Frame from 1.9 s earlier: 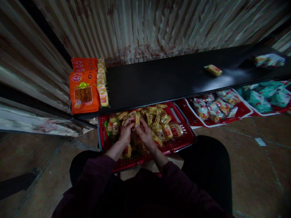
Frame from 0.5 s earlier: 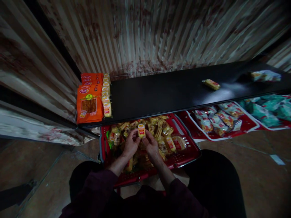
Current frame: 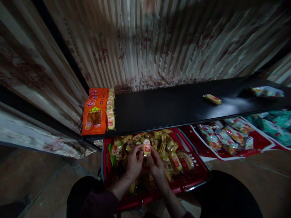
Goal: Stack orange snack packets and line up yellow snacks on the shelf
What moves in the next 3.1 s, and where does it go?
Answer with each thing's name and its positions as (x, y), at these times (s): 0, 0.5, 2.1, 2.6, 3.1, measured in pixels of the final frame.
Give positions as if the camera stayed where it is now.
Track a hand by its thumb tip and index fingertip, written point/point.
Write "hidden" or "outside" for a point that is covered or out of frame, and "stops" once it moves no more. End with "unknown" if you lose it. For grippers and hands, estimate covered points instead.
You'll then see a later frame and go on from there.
small yellow snack packet: (147, 147) (147, 143) (128, 102) (125, 95) (122, 91)
left hand: (141, 153)/(144, 147) (141, 149)/(144, 142) (127, 106)/(127, 104) (124, 99)/(124, 97) (122, 95)/(123, 95)
right hand: (149, 154)/(149, 147) (149, 151)/(149, 143) (130, 108)/(129, 103) unknown

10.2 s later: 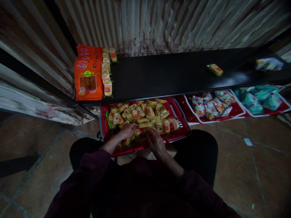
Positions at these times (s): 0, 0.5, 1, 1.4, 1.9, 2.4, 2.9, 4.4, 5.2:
small yellow snack packet: (137, 131) (137, 131) (134, 123) (132, 119) (128, 117) (128, 114) (128, 113) (128, 112) (127, 110)
left hand: (134, 129)/(138, 128) (134, 125)/(136, 122) unknown
right hand: (148, 135)/(144, 130) (142, 131)/(138, 125) (135, 128)/(138, 122) (132, 126)/(134, 120) (134, 122)/(133, 113) (135, 119)/(134, 111) (136, 119)/(135, 111) (139, 120)/(137, 113) (140, 120)/(139, 113)

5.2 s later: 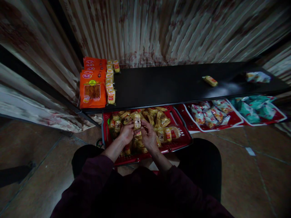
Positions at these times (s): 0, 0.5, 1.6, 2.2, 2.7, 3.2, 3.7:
small yellow snack packet: (137, 121) (139, 121) (143, 121) (143, 120) (143, 117) (139, 110) (135, 100)
left hand: (136, 125)/(137, 120) (139, 124)/(138, 120) (141, 128)/(141, 122) (141, 127)/(142, 121) (140, 126)/(143, 121) (135, 119)/(138, 114) (131, 110)/(134, 105)
right hand: (143, 128)/(141, 121) (144, 127)/(142, 121) (144, 126)/(143, 120) (144, 125)/(143, 121) (145, 124)/(144, 118) (142, 117)/(143, 109) (137, 108)/(138, 101)

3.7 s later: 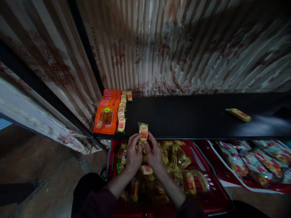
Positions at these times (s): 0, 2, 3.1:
small yellow snack packet: (143, 132) (137, 106) (132, 97)
left hand: (139, 143)/(142, 137) (137, 111)/(137, 108) (134, 102)/(134, 100)

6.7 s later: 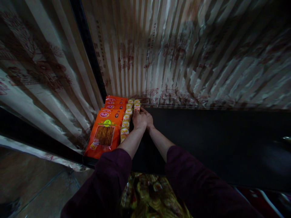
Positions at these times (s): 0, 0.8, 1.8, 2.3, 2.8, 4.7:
left hand: (140, 113)/(141, 110) (149, 135)/(151, 128) (142, 207)/(147, 204) (122, 195)/(124, 187) (121, 199)/(119, 182) (123, 200)/(123, 184)

